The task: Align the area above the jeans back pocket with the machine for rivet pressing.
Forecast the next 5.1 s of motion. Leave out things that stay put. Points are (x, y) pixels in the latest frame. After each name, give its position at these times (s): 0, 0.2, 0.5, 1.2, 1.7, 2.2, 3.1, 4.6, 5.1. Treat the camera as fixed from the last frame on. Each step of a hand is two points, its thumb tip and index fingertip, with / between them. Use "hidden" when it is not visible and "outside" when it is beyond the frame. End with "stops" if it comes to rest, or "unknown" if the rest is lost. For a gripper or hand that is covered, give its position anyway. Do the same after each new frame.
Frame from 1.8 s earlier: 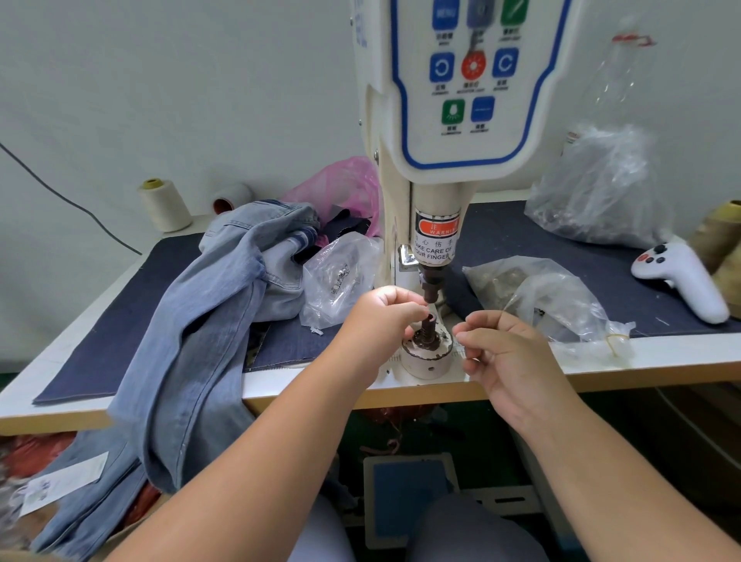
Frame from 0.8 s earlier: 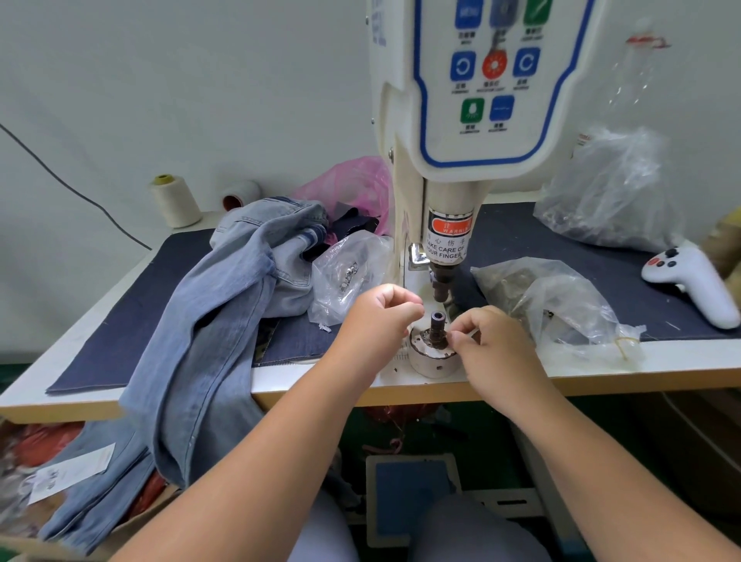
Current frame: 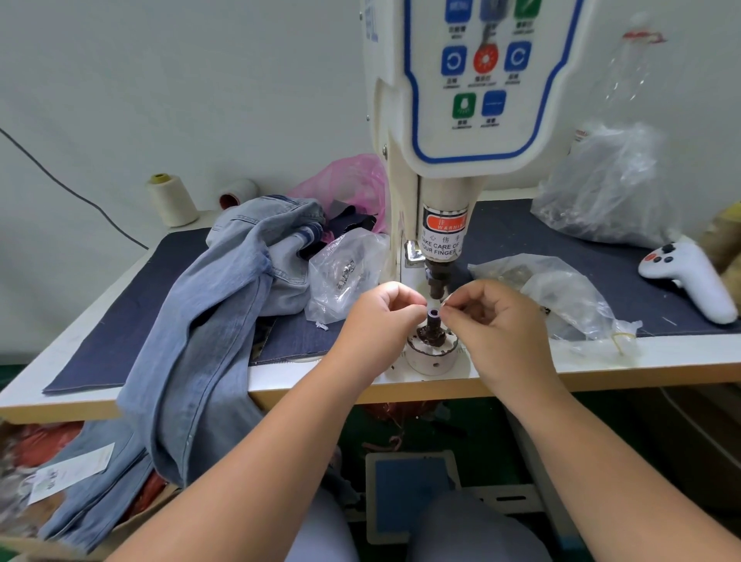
light blue denim jeans: (220, 319) (220, 319) (220, 319) (220, 319) (220, 319) (220, 319) (208, 340) (366, 421) (348, 447)
left hand: (422, 308)/(428, 308) (420, 307)/(425, 307) (424, 307)/(431, 308) (434, 304)/(437, 310) (421, 306)/(429, 308) (271, 214)/(249, 198) (192, 263)/(145, 245) (300, 434)/(332, 349) (369, 457)/(367, 448)
right hand: (441, 307)/(443, 303) (437, 308)/(440, 304) (435, 309)/(444, 306) (434, 310)/(446, 313) (451, 316)/(455, 313) (435, 343)/(438, 343) (366, 321)/(350, 334) (472, 340)/(452, 332) (338, 394)/(334, 335)

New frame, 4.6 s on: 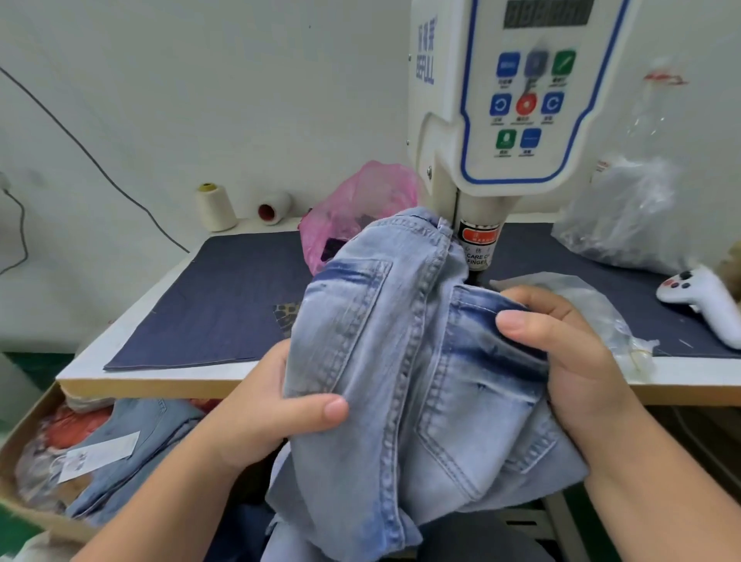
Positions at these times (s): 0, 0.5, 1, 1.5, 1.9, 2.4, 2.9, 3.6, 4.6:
light blue denim jeans: (417, 388) (398, 412) (405, 407) (450, 445) (460, 487) (438, 458) (444, 434) (445, 411) (454, 418)
left hand: (362, 395)/(380, 335) (409, 430)/(412, 416) (385, 329)/(380, 297) (456, 392)/(438, 392) (502, 404)/(503, 402) (449, 398)/(438, 399) (447, 358)/(450, 360) (444, 318)/(425, 328) (442, 326)/(440, 334)
right hand: (506, 330)/(488, 323) (391, 366)/(381, 325) (439, 346)/(426, 298) (483, 428)/(455, 372) (495, 454)/(471, 394) (482, 386)/(494, 393) (476, 337)/(475, 352) (483, 312)/(483, 297) (491, 322)/(500, 317)

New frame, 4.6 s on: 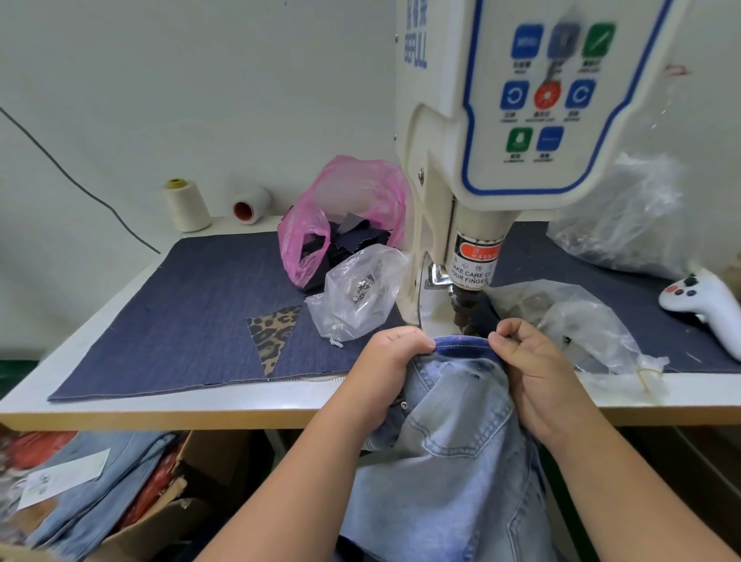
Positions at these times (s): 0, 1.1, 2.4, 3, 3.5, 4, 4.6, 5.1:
left hand: (435, 349)/(433, 358) (432, 348)/(428, 358) (432, 350)/(430, 361) (421, 353)/(423, 365) (432, 342)/(428, 358) (428, 345)/(419, 358) (424, 348)/(422, 360) (431, 344)/(424, 362)

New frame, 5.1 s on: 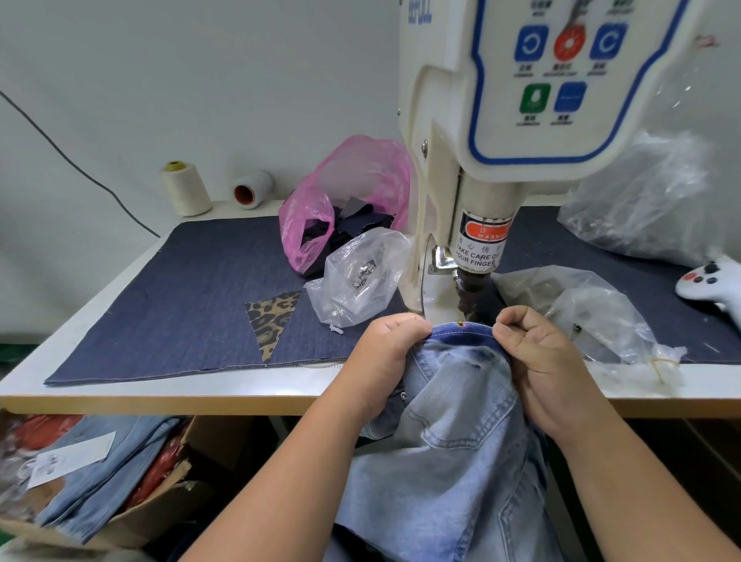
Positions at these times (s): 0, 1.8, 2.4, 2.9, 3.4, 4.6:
light blue denim jeans: (449, 448) outside (224, 496) (205, 309) (197, 242) (252, 318)
left hand: (434, 330)/(426, 349) (373, 430)/(372, 439) (192, 329)/(224, 297) unknown
right hand: (492, 331)/(497, 326) (447, 424)/(478, 422) (291, 530)/(296, 409) unknown

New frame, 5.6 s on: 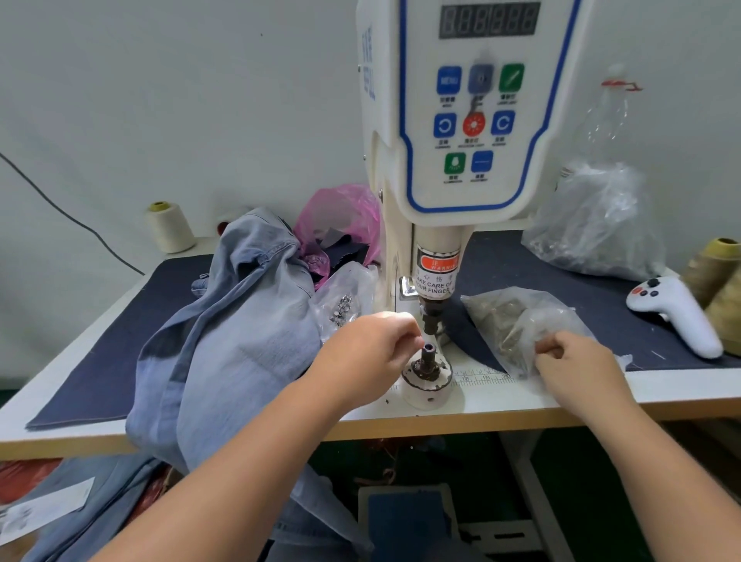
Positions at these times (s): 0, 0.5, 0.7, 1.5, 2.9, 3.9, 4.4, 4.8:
left hand: (420, 334)/(414, 344) (420, 332)/(426, 334) (421, 333)/(425, 336) (394, 330)/(399, 338) (343, 334)/(350, 327) stops
right hand: (545, 356)/(534, 350) (537, 354)/(536, 354) (536, 352)/(537, 353) (547, 355)/(530, 360) (534, 354)/(528, 354) (438, 332)/(445, 345) (430, 331)/(435, 341) (431, 336)/(431, 341)

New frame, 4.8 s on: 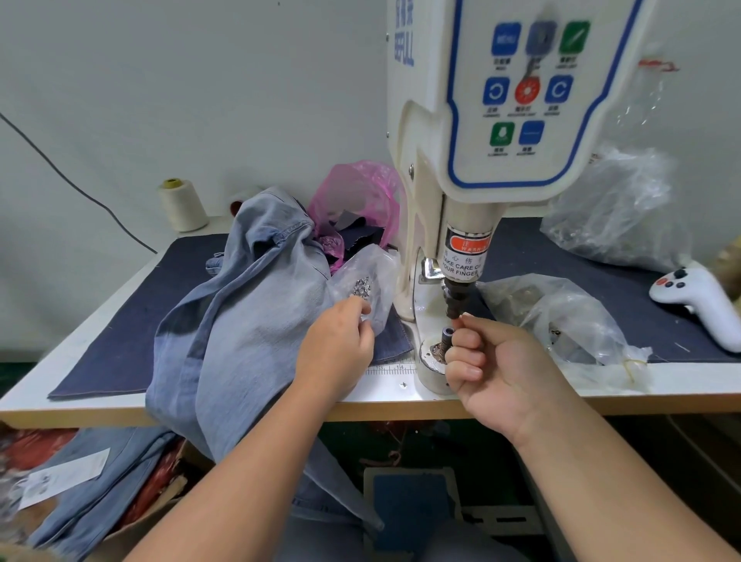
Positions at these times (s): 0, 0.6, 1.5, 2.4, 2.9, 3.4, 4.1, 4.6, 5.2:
light blue denim jeans: (248, 334) (248, 334) (248, 334) (223, 304) (373, 388) (424, 398) (428, 478) (447, 462) (443, 452)
left hand: (362, 318)/(368, 309) (363, 317)/(368, 310) (315, 290)/(260, 234) (143, 169)/(118, 160) (398, 460)/(372, 404) (360, 343)/(346, 327) (454, 393)/(448, 377) (455, 386)/(425, 388) (462, 397)/(439, 345)
right hand: (452, 321)/(453, 325) (465, 328)/(468, 329) (462, 379)/(451, 371) (450, 411)/(423, 408) (402, 348)/(348, 337) (466, 441)/(479, 421) (482, 522)/(471, 487) (519, 405)/(480, 370) (491, 392)/(485, 357)

